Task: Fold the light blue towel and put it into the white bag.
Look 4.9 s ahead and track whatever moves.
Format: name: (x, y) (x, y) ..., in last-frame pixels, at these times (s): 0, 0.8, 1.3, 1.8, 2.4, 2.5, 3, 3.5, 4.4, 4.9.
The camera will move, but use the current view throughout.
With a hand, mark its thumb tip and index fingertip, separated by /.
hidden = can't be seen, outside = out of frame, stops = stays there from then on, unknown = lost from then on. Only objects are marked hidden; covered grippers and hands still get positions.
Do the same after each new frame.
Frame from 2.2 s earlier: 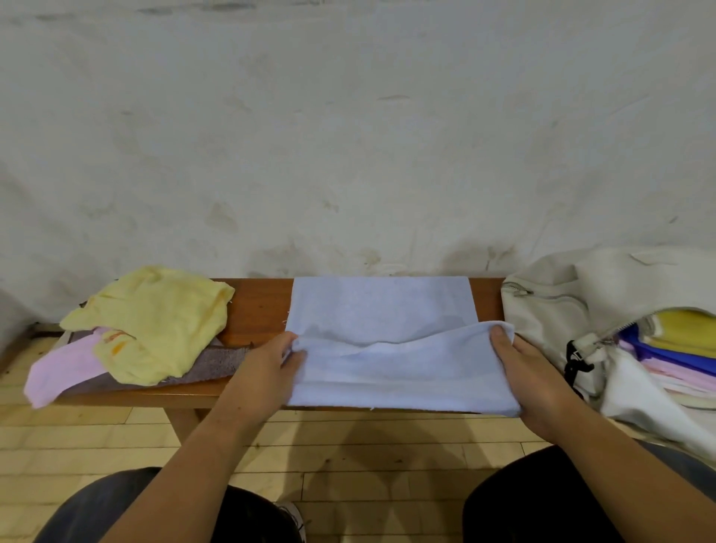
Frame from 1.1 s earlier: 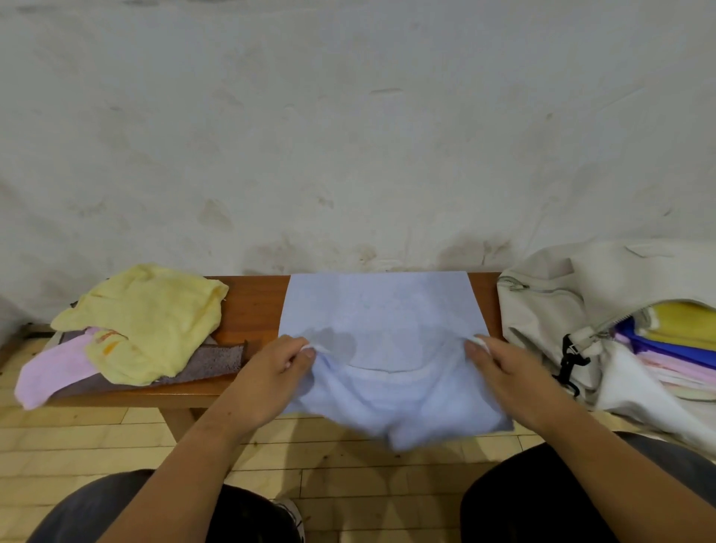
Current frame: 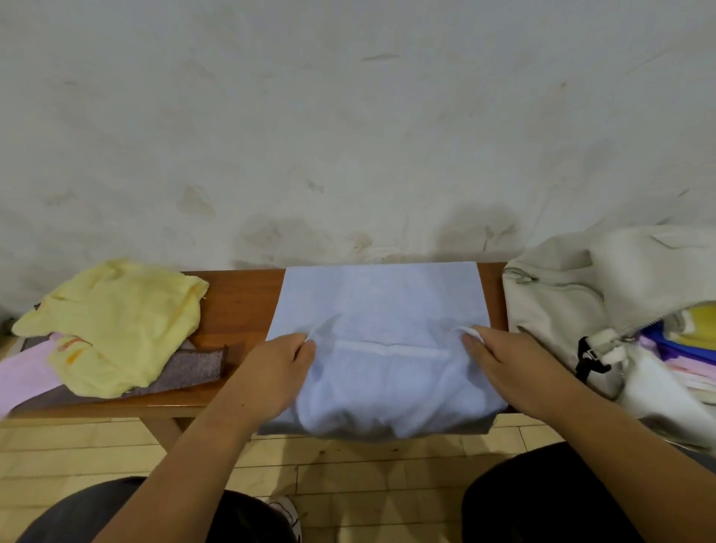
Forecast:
light blue towel: (383, 354) (390, 350) (389, 351) (386, 352) (384, 355) (384, 355) (385, 355) (383, 354) (379, 336) (348, 241)
left hand: (312, 345)/(304, 364) (299, 322)/(290, 349) (301, 270)/(298, 294) (297, 292)/(284, 316) (285, 281)/(283, 283) (283, 286)/(282, 281) (285, 290)/(285, 287) (284, 275)/(291, 282) (261, 246)/(264, 245) (117, 90)/(140, 92)
right hand: (464, 335)/(463, 357) (474, 298)/(472, 320) (470, 269)/(473, 290) (457, 288)/(463, 304) (469, 286)/(471, 291) (467, 287)/(475, 286) (468, 294)/(471, 292) (469, 290)/(469, 282) (486, 248)/(481, 256) (567, 92)/(548, 110)

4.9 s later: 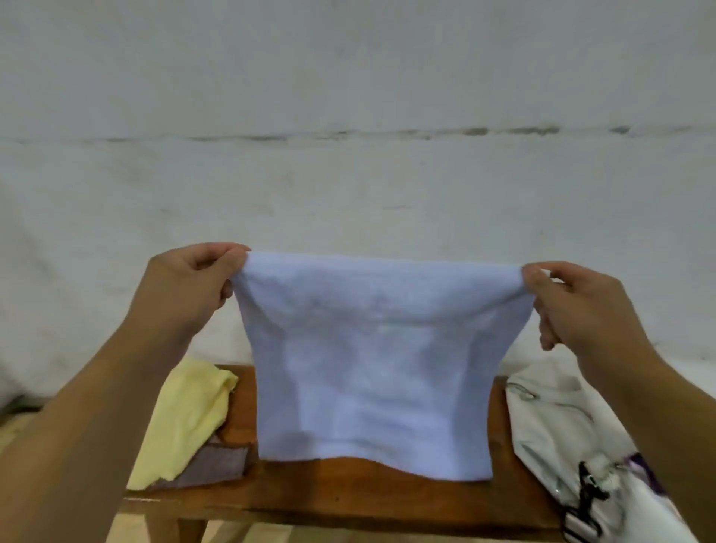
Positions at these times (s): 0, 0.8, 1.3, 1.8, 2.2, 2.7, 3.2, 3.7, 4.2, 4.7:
light blue towel: (378, 360) (394, 286) (380, 451) (383, 510) (389, 504) (397, 527) (392, 470) (390, 457) stops
left hand: (235, 251)/(248, 252) (228, 182)/(236, 180) (250, 484)/(258, 474) outside outside (261, 542)/outside (281, 400)/(282, 409) (290, 388)/(287, 391) (299, 396)/(295, 397) (333, 404)/(328, 381)
right hand: (531, 268)/(520, 277) (560, 172)/(549, 176) (532, 486)/(522, 488) outside outside outside (486, 399)/(477, 408) (478, 394)/(471, 400) (481, 399)/(472, 403) (425, 425)/(436, 391)

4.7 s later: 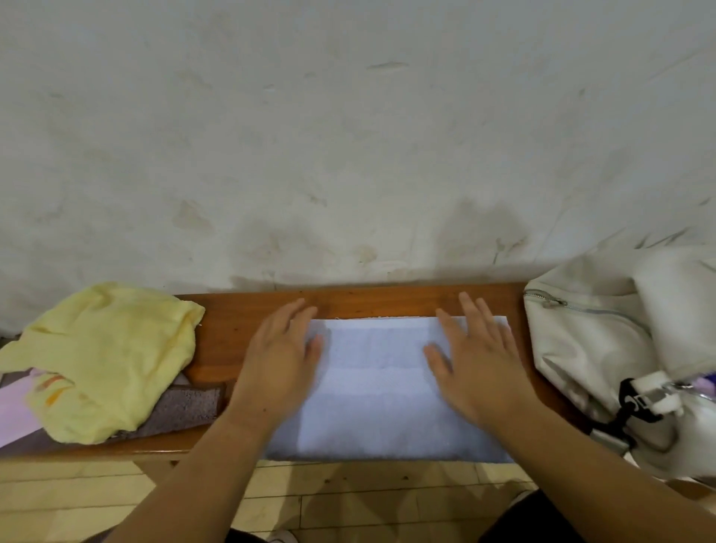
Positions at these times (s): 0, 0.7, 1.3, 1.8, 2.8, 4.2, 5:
light blue towel: (386, 387) (389, 379) (377, 391) (364, 385) (347, 376) (343, 378) (686, 522)
left hand: (317, 332)/(311, 304) (331, 344)/(315, 302) (332, 455)/(342, 419) (369, 489)/(374, 414) (300, 364)/(289, 346) (296, 372)/(296, 330) (548, 438)/(530, 397)
right hand: (430, 346)/(443, 306) (466, 360)/(485, 328) (528, 424)/(519, 430) (509, 390)/(504, 372) (316, 425)/(316, 421) (358, 362)/(379, 368) outside/(714, 445)

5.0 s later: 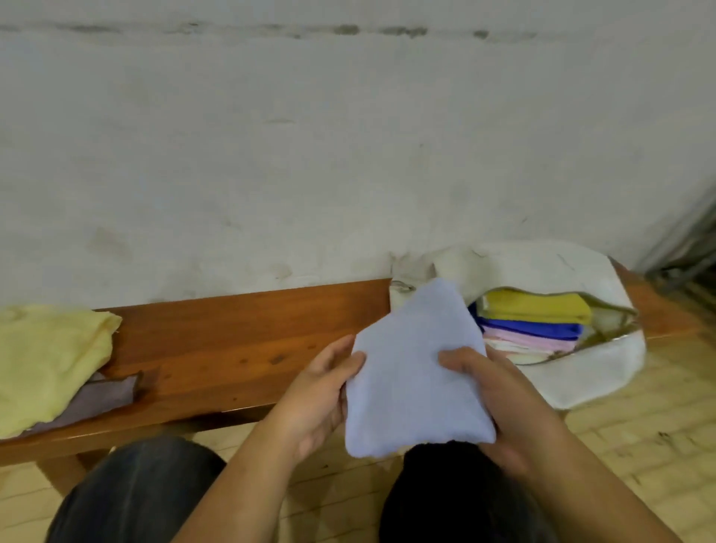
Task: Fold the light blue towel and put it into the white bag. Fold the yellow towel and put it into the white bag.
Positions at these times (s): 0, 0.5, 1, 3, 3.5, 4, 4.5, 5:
light blue towel: (416, 375) (627, 416) (685, 371) (583, 341) (596, 351) (575, 345) (596, 328) (596, 328)
left hand: (365, 355)/(363, 338) (540, 380)/(550, 346) (661, 345)/(653, 321) unknown
right hand: (439, 359)/(431, 334) (673, 384)/(634, 378) (652, 324)/(653, 337) (596, 329)/(588, 317) (563, 310)/(569, 321) (569, 304)/(568, 312) (576, 362)/(565, 347) (371, 372)/(360, 364)

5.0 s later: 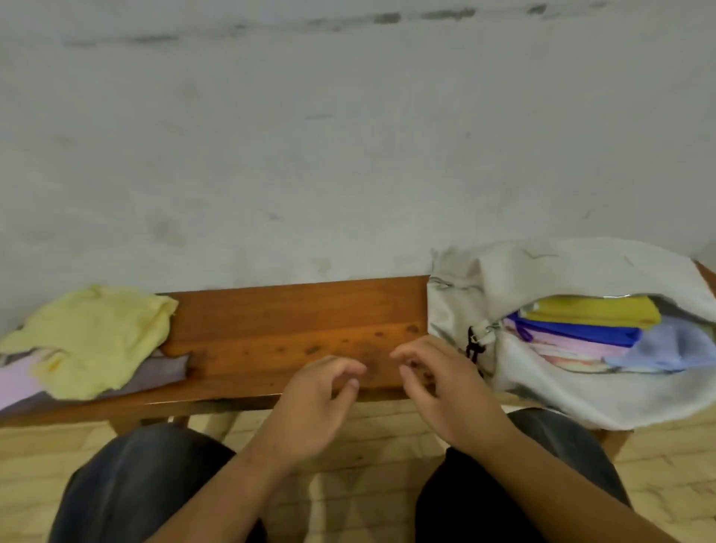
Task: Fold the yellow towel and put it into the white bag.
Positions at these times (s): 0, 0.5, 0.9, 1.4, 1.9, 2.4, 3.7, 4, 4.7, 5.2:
yellow striped towel: (94, 338) (94, 338) (94, 338) (178, 340) (203, 342) (221, 338) (346, 328) (342, 328) (347, 321) (356, 348)
brown cloth: (151, 373) (162, 369) (57, 392) (159, 407) (253, 366) (253, 366) (136, 369) (150, 368) stops
pink cloth: (18, 378) (18, 378) (18, 378) (112, 399) (121, 345) stops
left hand: (362, 375)/(374, 369) (179, 387)/(170, 358) (203, 343)/(201, 349) (296, 351)/(299, 344) (204, 332)/(201, 332) (332, 342)/(334, 341) (204, 363)/(211, 334) (292, 376)/(297, 328) (267, 272)/(255, 258) (340, 336)/(339, 346)
right hand: (401, 371)/(391, 362) (317, 371)/(308, 366) (316, 387)/(309, 384) (299, 389)/(307, 346) (305, 385)/(306, 357) (314, 371)/(322, 327) (352, 377)/(365, 318) (379, 366)/(367, 321) (406, 324)/(406, 312) (384, 331)/(369, 343)

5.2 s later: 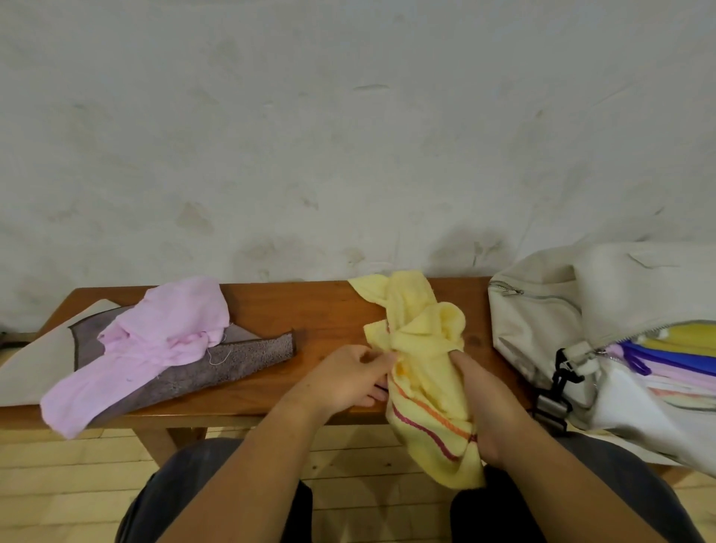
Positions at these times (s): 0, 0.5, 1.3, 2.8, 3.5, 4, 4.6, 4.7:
yellow striped towel: (423, 369) (393, 339) (340, 370) (356, 419) (385, 449) (405, 204) (379, 401) (377, 410)
left hand: (400, 352)/(395, 361) (317, 302)/(324, 295) (276, 402)/(288, 409) (288, 447)/(311, 460) (306, 525)/(306, 531) (208, 225)/(237, 240) (243, 437)/(257, 431) (234, 444)/(240, 432)
right hand: (449, 347)/(428, 359) (462, 336)/(444, 330) (467, 356)/(452, 360) (465, 393)/(483, 419) (477, 493)/(472, 488) (550, 221)/(545, 214) (500, 418)/(494, 432) (499, 427)/(492, 442)

